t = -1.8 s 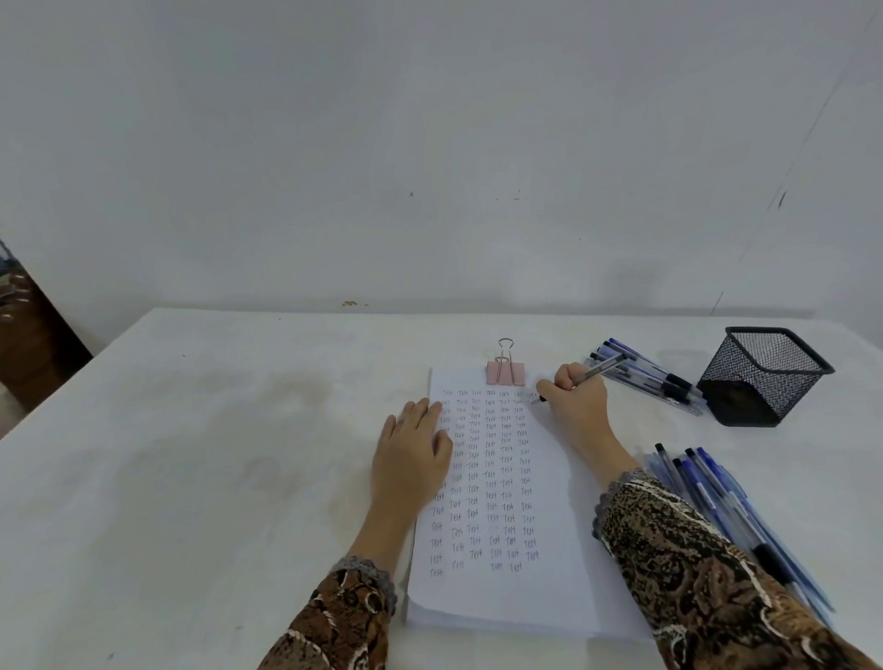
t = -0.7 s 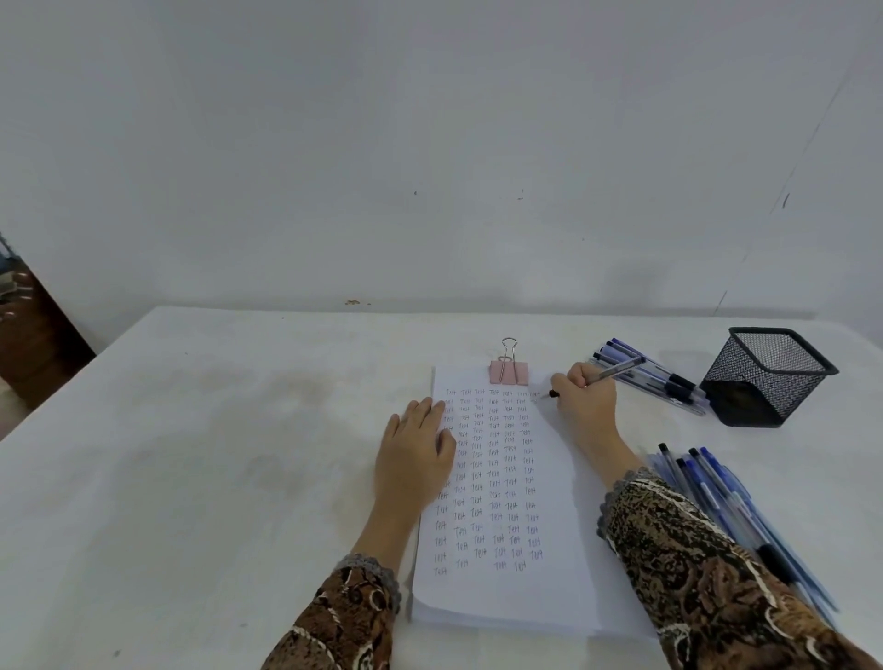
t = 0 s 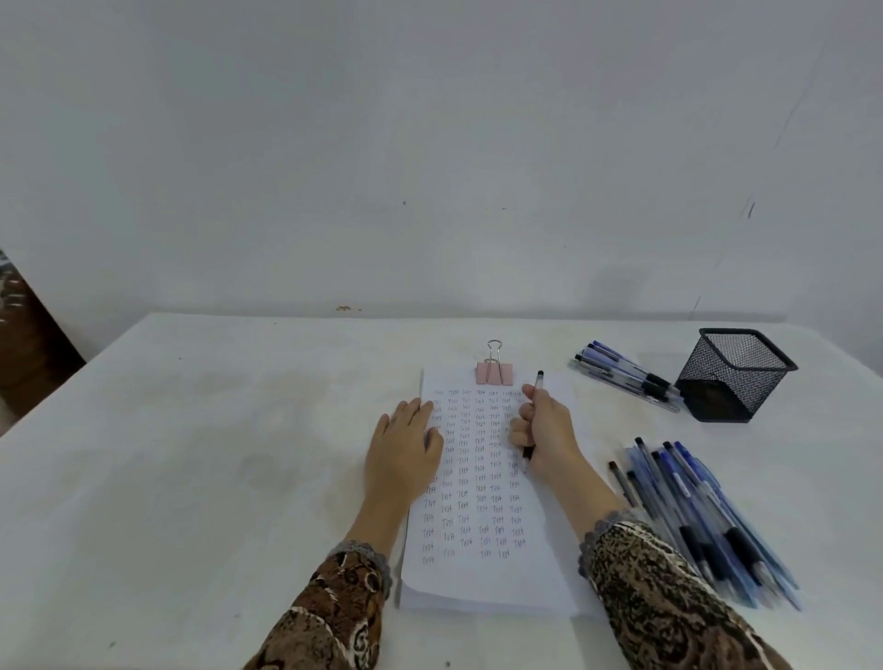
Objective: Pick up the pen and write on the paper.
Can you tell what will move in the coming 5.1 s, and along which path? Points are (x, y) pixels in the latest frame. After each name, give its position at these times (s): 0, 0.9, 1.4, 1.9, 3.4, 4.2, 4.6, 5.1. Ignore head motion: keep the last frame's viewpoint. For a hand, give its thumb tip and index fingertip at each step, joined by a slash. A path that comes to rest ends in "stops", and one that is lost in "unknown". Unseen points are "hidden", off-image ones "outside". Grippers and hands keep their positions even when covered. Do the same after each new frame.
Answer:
clear ballpoint pen with dark refill: hidden hidden hidden (602, 385) (532, 337) (572, 378) stops
right hand: (533, 397)/(524, 393) (660, 441)/(675, 435) (635, 381)/(624, 370) (604, 383)/(612, 381) (542, 321)/(547, 324) (534, 396)/(554, 390) stops

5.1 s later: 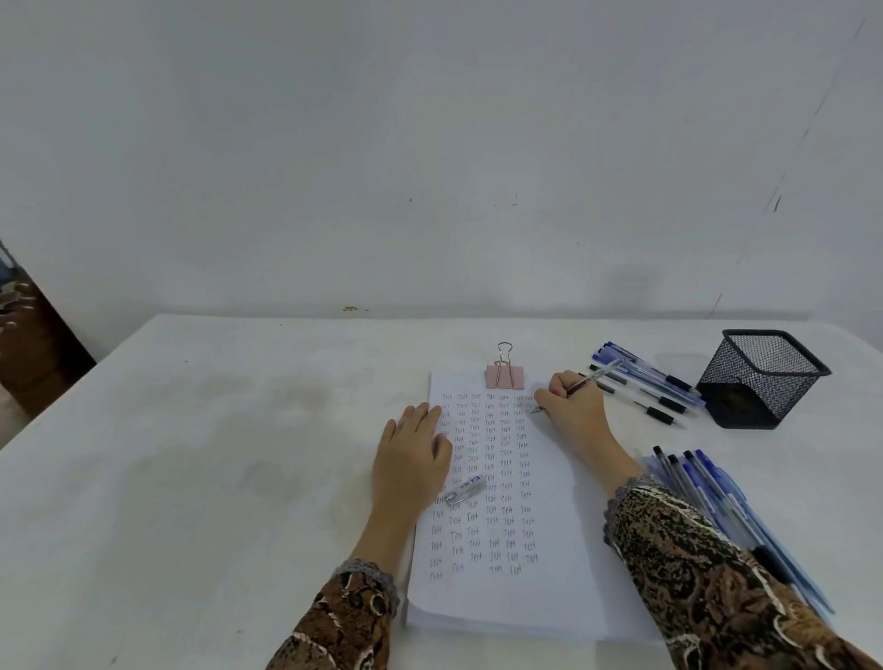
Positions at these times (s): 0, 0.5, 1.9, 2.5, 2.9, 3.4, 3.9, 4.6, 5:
clear ballpoint pen with dark refill: (579, 385) (582, 385) (572, 445) (538, 450) (526, 453) (655, 427) (712, 476) (708, 473) (705, 471)
clear pen cap: (465, 492) (465, 492) (476, 459) (488, 458) (482, 449) hidden hidden hidden hidden
clear pen with black grip: (640, 407) (640, 407) (640, 407) (640, 407) (640, 407) (640, 407) (640, 407) (619, 393) (607, 386)
left hand: (437, 432)/(435, 412) (436, 436)/(434, 410) (481, 463)/(486, 445) (473, 462)/(481, 449) (461, 444)/(478, 441) (448, 456)/(440, 440) stops
right hand: (543, 400)/(565, 397) (548, 399)/(569, 397) (541, 422)/(551, 450) (505, 458)/(517, 451) (503, 437)/(490, 441) (651, 425)/(643, 429) (702, 473)/(722, 483) (653, 383)/(645, 380) (667, 360)/(613, 383)

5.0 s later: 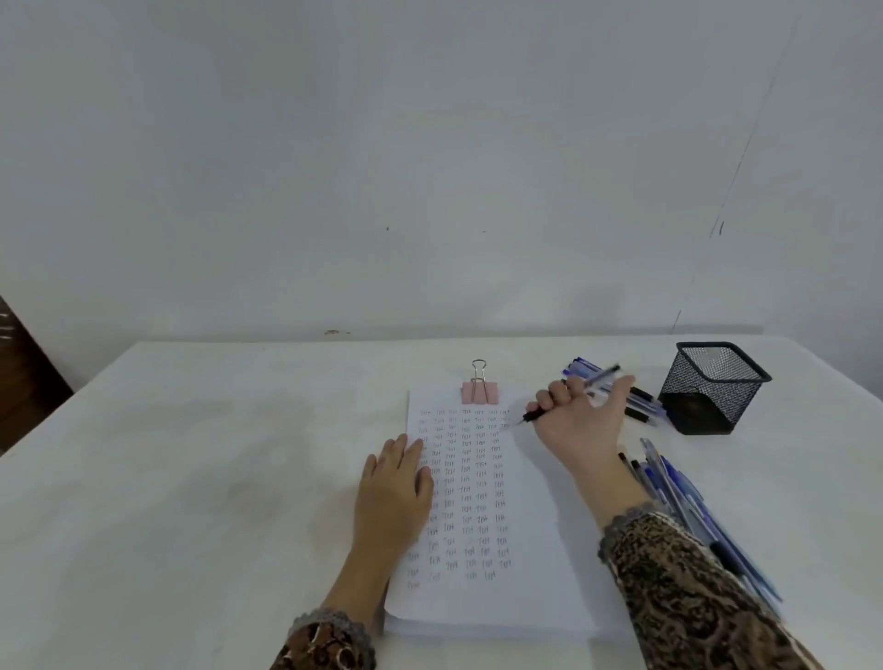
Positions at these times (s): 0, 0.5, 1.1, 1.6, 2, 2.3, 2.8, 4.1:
clear pen with black grip: (568, 395) (564, 411) (561, 394) (545, 399) (548, 399) stops
left hand: (425, 466)/(417, 449) (425, 461)/(420, 434) (423, 459)/(419, 426) stops
right hand: (626, 371)/(578, 394) (586, 373)/(560, 383) (521, 399)/(540, 398) (514, 419)/(535, 412) (515, 416)/(537, 412) (517, 417)/(537, 412) (515, 417)/(538, 412) (558, 368)/(547, 383)

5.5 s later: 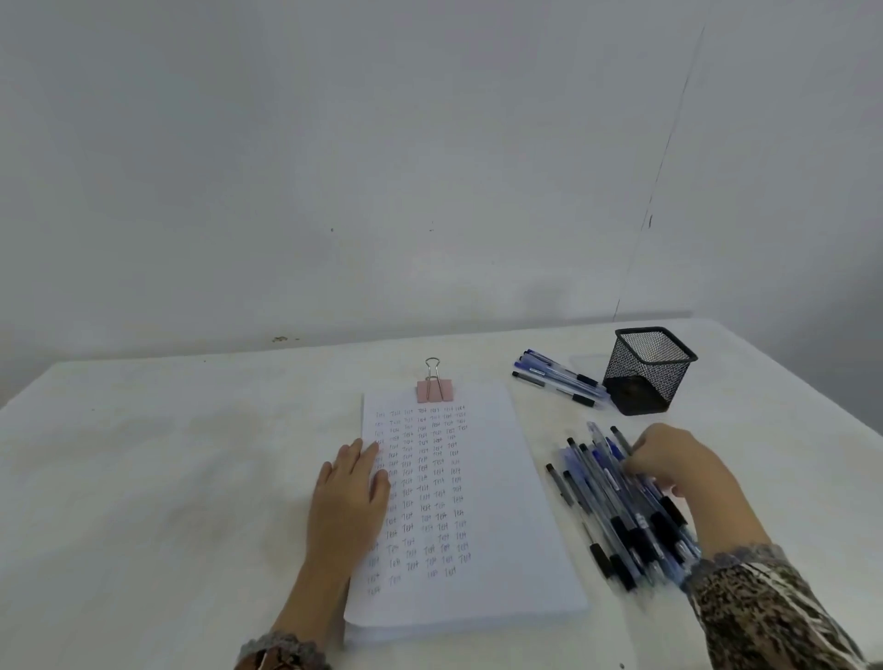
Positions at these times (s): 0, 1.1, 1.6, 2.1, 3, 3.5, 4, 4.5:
clear pen with black grip: (556, 390) (554, 387) (537, 397) (516, 409) (511, 397) stops
right hand: (633, 466)/(642, 466) (570, 387)/(556, 386) (563, 379)/(564, 386) (495, 401)/(508, 393) (533, 376)/(496, 381) (474, 419)/(497, 411) stops

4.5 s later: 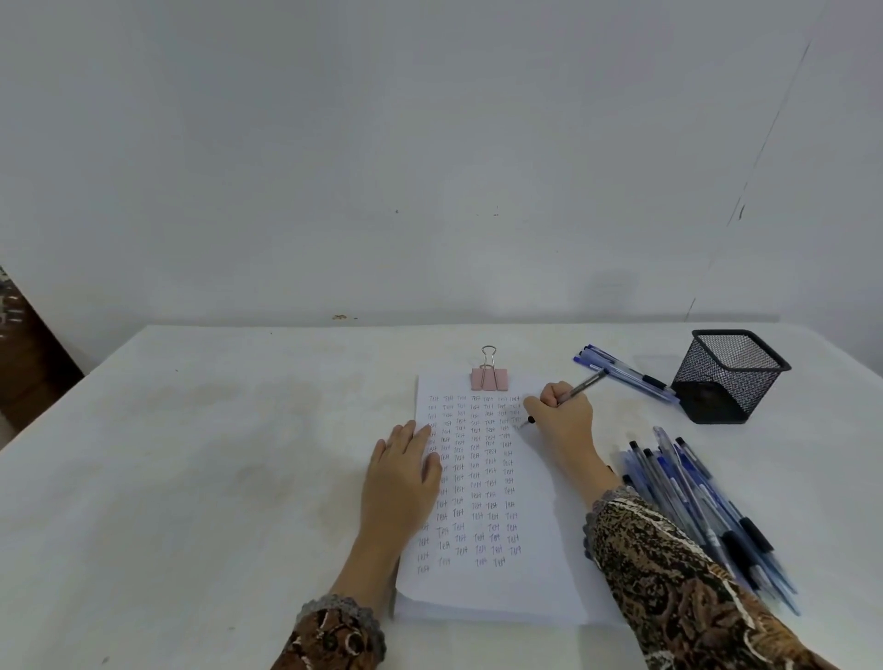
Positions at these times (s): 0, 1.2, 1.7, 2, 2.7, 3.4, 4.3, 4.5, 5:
clear pen with black grip: (566, 398) (572, 399) (536, 423) (560, 414) (633, 524) (620, 526) stops
translucent blue pen: hidden hidden hidden hidden hidden hidden (571, 381) (520, 445) (531, 469)
translucent blue pen cap: hidden hidden hidden hidden hidden hidden (540, 357) (484, 437) (473, 525)
right hand: (532, 408)/(556, 409) (581, 369)/(561, 383) (553, 398)/(538, 390) (567, 383)/(554, 383) (621, 462)/(615, 453) (633, 382)/(625, 371) (554, 370)/(545, 374) (483, 430)/(491, 450) (476, 503)/(475, 454)

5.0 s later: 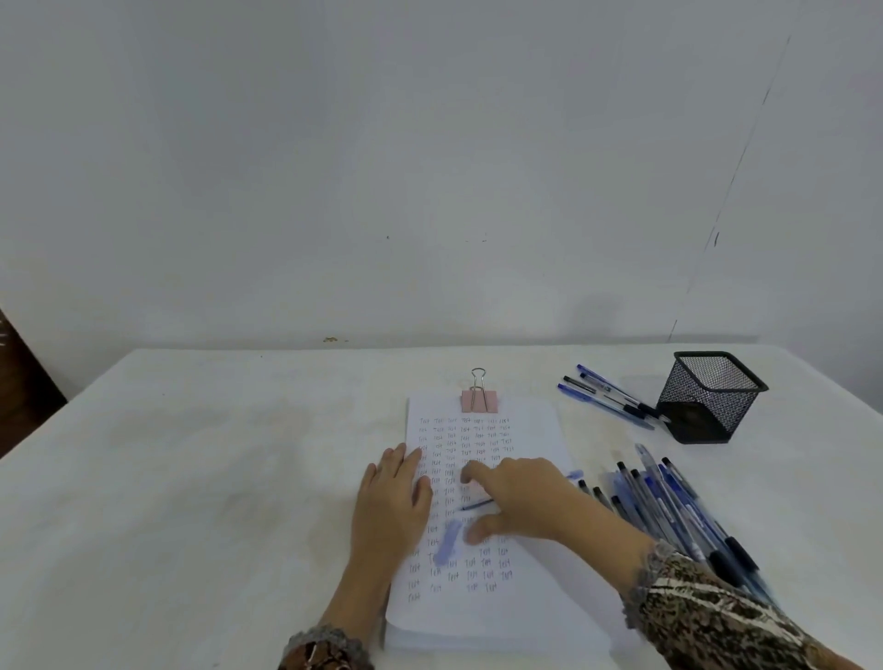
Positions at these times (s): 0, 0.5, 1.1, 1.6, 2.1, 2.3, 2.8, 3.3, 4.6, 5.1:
translucent blue pen: (521, 492) (513, 440) (569, 412) (548, 425) (547, 425) (548, 424) (549, 423) (548, 425) (553, 485) (516, 486)
translucent blue pen cap: (448, 541) (448, 541) (448, 541) (448, 541) (448, 541) (448, 541) (448, 541) (448, 541) (465, 498) (470, 495)
left hand: (424, 473)/(414, 449) (423, 476)/(416, 443) (422, 473)/(416, 443) (422, 474)/(416, 442) (422, 470)/(415, 437) (423, 472)/(416, 441) (421, 468)/(413, 434) (422, 469)/(413, 438) (467, 500)/(473, 489) (450, 494)/(465, 489)
right hand: (467, 527)/(466, 477) (482, 411)/(489, 409) (527, 417)/(539, 412) (518, 443)/(541, 437) (516, 442)/(537, 438) (517, 440)/(539, 438) (518, 440)/(543, 439) (519, 440)/(541, 439) (521, 462)/(549, 491) (476, 492)/(496, 492)

